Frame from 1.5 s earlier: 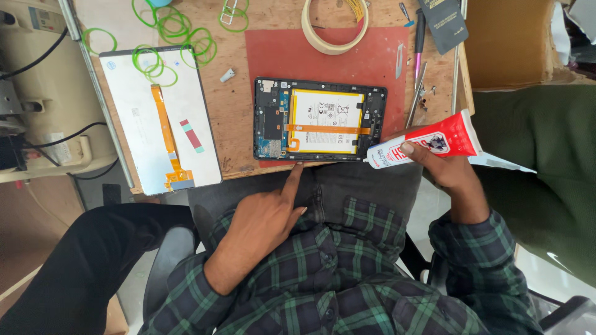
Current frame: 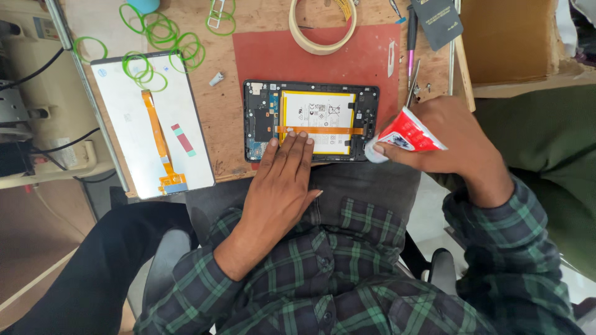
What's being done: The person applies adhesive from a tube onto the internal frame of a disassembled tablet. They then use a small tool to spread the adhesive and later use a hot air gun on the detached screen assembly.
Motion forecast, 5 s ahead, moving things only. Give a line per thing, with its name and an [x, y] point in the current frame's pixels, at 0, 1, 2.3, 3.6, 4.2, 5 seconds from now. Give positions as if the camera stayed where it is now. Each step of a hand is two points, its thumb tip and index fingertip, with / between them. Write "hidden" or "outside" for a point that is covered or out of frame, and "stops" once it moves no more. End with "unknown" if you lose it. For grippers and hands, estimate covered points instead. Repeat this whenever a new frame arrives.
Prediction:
red and white adhesive tube: [402, 136] [329, 88] [325, 87] [339, 97] [347, 99] [364, 103]
left hand: [318, 195]/[307, 139] [304, 179]/[304, 143] [302, 179]/[304, 143] [301, 179]/[304, 143] [303, 179]/[304, 143] [315, 190]/[306, 143]
right hand: [391, 151]/[409, 136] [305, 88]/[303, 65] [302, 87]/[299, 68] [313, 95]/[315, 72] [323, 97]/[324, 75] [339, 102]/[342, 78]

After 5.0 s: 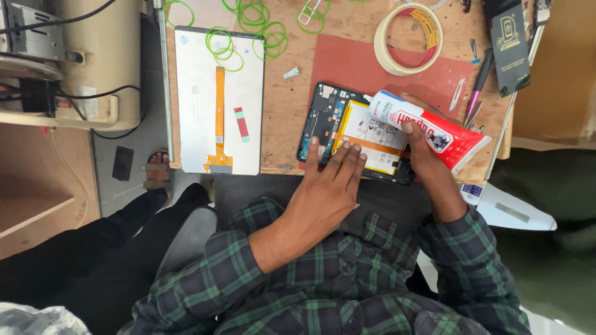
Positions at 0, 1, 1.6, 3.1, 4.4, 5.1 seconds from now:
red and white adhesive tube: [426, 128] [441, 136] [454, 142] [488, 154] [475, 175] [457, 183]
right hand: [403, 122]/[405, 98] [421, 131]/[421, 106] [435, 137]/[437, 110] [472, 145]/[471, 125] [459, 160]/[476, 141] [437, 166]/[461, 152]

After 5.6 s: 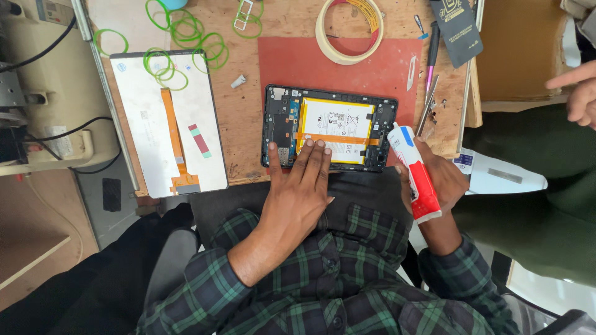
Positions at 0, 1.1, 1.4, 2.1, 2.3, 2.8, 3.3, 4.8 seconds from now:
red and white adhesive tube: [413, 173] [408, 197] [408, 201] [407, 212] [407, 212] [408, 217] [421, 221] [455, 208]
right hand: [394, 159]/[415, 140] [386, 185]/[412, 164] [386, 189]/[412, 168] [386, 197]/[410, 180] [386, 199]/[409, 180] [385, 203]/[408, 185] [398, 205]/[416, 185] [451, 211]/[436, 173]

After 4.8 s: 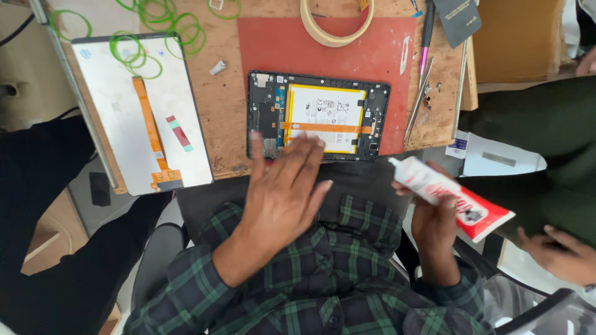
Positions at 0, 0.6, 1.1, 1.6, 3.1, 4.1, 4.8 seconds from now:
red and white adhesive tube: [450, 197] [209, 198] [224, 190] [226, 192] [216, 192] [243, 13] [216, 52]
small white tube cap: [218, 67] [218, 67] [244, 125] [245, 141] [277, 175] outside outside
left hand: [328, 188]/[319, 147] [211, 215]/[214, 173] [224, 208]/[215, 173] [227, 209]/[218, 173] [257, 205]/[240, 167] [274, 42]/outside [160, 95]/[128, 48]
right hand: [446, 200]/[431, 161] [254, 113]/[236, 86] [213, 146]/[201, 115] [229, 157]/[224, 137] [279, 178]/[283, 179] [369, 169]/[373, 171] [373, 212]/[412, 177]

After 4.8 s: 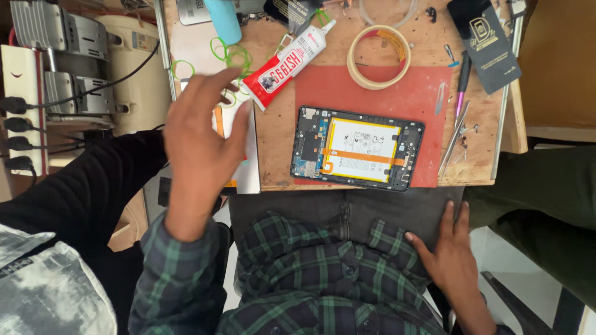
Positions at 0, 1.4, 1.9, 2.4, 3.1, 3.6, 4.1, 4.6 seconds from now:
left hand: [247, 109]/[235, 77] [273, 204]/[271, 188] [273, 203]/[271, 184] [275, 204]/[270, 189] stops
right hand: [410, 234]/[451, 204] [330, 180]/[319, 170] [339, 187]/[337, 178] [328, 176]/[321, 168] [335, 169]/[330, 165] [340, 167]/[333, 165] [338, 164]/[334, 164] [335, 173]/[327, 166]

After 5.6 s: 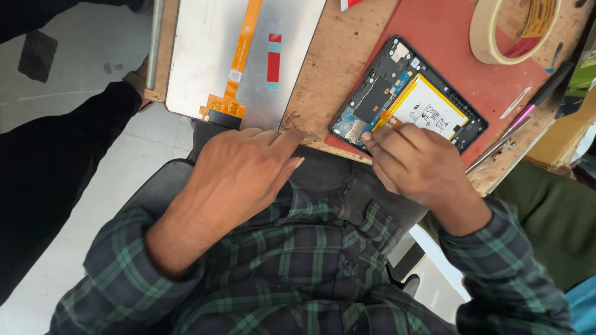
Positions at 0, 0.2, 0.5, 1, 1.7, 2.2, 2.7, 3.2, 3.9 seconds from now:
roll of masking tape: [515, 24] [515, 24] [515, 24] [515, 24] [509, 16] [545, 47] [528, 80] [416, 195] [417, 199]
small piece of masking tape: hidden hidden hidden hidden hidden hidden hidden [402, 217] [385, 217]
left hand: [299, 163]/[290, 141] [296, 162]/[292, 138] [293, 160]/[293, 140] [295, 162]/[287, 146] [335, 156]/[329, 143] [515, 78]/[561, 32] [480, 101]/[532, 89] [389, 219]/[391, 210] [392, 198]/[379, 206]
right hand: [376, 148]/[369, 137] [387, 159]/[375, 141] [380, 163]/[375, 152] [366, 134]/[383, 128] [496, 76]/[506, 50] [484, 103]/[506, 98] [471, 133]/[491, 123] [391, 214]/[428, 179] [380, 222]/[394, 228]

